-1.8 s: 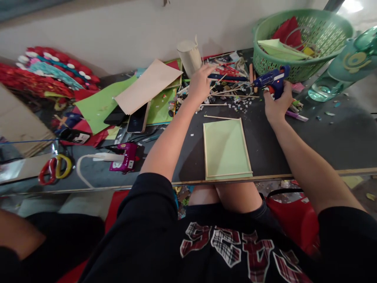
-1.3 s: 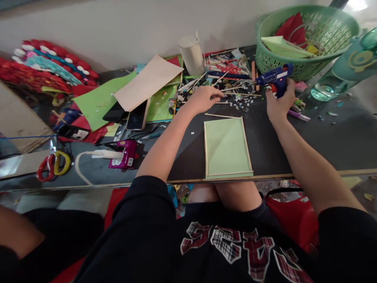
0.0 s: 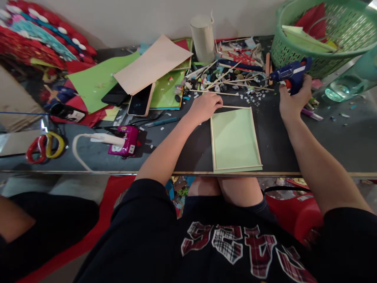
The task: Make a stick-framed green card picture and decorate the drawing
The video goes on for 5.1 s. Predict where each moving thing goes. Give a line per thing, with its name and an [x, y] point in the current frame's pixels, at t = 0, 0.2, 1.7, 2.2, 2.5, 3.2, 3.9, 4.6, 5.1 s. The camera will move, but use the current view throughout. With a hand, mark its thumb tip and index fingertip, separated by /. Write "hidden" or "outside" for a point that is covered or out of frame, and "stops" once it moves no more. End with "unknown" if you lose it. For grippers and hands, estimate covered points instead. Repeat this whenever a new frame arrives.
blue hot glue gun: [292, 73] [292, 73] [258, 83] [241, 93] [241, 93] [244, 91] [282, 87] stops
thin wooden stick: [232, 107] [232, 104] [247, 122] stops
left hand: [220, 105]/[221, 108] [220, 101]/[222, 104] [235, 127]/[241, 121] [236, 126]/[241, 121] [237, 126]/[241, 122] [236, 126]/[241, 121] [234, 127]/[240, 122] stops
right hand: [282, 89]/[292, 79] [282, 89]/[293, 80] [257, 96]/[262, 79] [245, 104]/[246, 87] [247, 104]/[247, 88] [250, 105]/[251, 88] [284, 99]/[284, 92] [286, 99]/[283, 89] [285, 98]/[284, 88]

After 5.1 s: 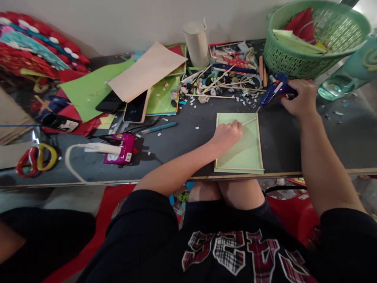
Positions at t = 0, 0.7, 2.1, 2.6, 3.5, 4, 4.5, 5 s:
blue hot glue gun: [276, 89] [283, 87] stops
thin wooden stick: [244, 123] [242, 118] [236, 111] [236, 111] [237, 114] stops
left hand: [231, 129]/[237, 124] [229, 122]/[233, 123] [232, 131]/[234, 134] [231, 131]/[235, 134] [216, 121]/[217, 115] [217, 122]/[217, 112] [217, 122]/[215, 114] [217, 122]/[216, 116]
right hand: [281, 99]/[279, 89] [258, 101]/[256, 100] [254, 106]/[255, 108] [254, 109]/[254, 111] [253, 115]/[252, 116] [257, 113]/[254, 116] [254, 119]/[259, 121] [252, 120]/[257, 122]

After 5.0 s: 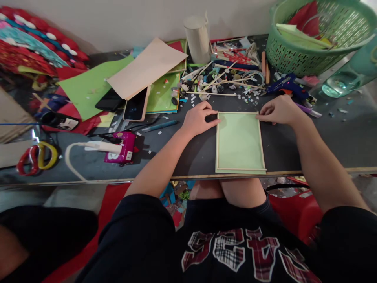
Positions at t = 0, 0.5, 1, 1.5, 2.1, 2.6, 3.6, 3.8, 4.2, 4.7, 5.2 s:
right hand: [254, 118]/[259, 120] [255, 113]/[253, 112] [253, 113]/[249, 116] [254, 111]/[248, 113] [268, 108]/[256, 108] [266, 109]/[254, 109] [262, 109]/[255, 111] [261, 110]/[255, 112] [261, 110]/[257, 112] [263, 105]/[258, 102] [248, 109]/[241, 107]

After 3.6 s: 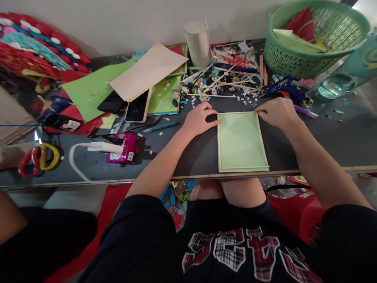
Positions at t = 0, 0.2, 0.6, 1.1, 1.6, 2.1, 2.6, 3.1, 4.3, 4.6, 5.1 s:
stick-framed green card: [242, 141] [242, 141] [242, 141] [242, 141] [238, 140] [238, 140] [233, 141] [199, 135] [215, 118] [223, 101] [224, 85]
thin wooden stick: [237, 112] [237, 112] [237, 112] [237, 112] [238, 112] [237, 111] [235, 111] [224, 126] [239, 113] [249, 101] [260, 81]
left hand: [219, 121]/[217, 115] [219, 121]/[217, 116] [219, 122]/[217, 115] [219, 121]/[218, 115] [218, 119]/[218, 114] [218, 119]/[218, 113] [213, 119]/[213, 120] [206, 110]/[208, 110] [224, 91]/[223, 91] [199, 85]/[193, 80] [201, 90]/[198, 85]
right hand: [261, 110]/[254, 112] [260, 111]/[254, 114] [260, 111]/[255, 113] [261, 106]/[257, 104] [247, 111]/[240, 108] [243, 113]/[238, 113] [243, 113]/[241, 112] [241, 111]/[238, 113] [237, 131]/[243, 130] [244, 122]/[247, 122] [251, 101]/[255, 104]

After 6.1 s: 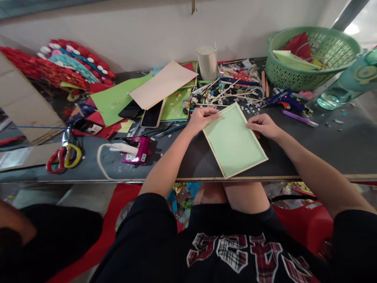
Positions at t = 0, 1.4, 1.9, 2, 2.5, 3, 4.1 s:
stick-framed green card: [234, 140] [241, 142] stops
peach paper sheet: [163, 84] [163, 84] [163, 84] [163, 84] [163, 84] [163, 84] [178, 81]
left hand: [223, 116]/[219, 114] [220, 123]/[215, 129] [217, 121]/[213, 126] [218, 121]/[214, 125] [217, 122]/[214, 125] [197, 101]/[194, 105] [179, 93]/[179, 92]
right hand: [244, 127]/[253, 133] [253, 127]/[261, 133] [251, 124]/[261, 130] [250, 124]/[261, 129] [250, 124]/[261, 129] [251, 121]/[259, 129] [250, 122]/[257, 129]

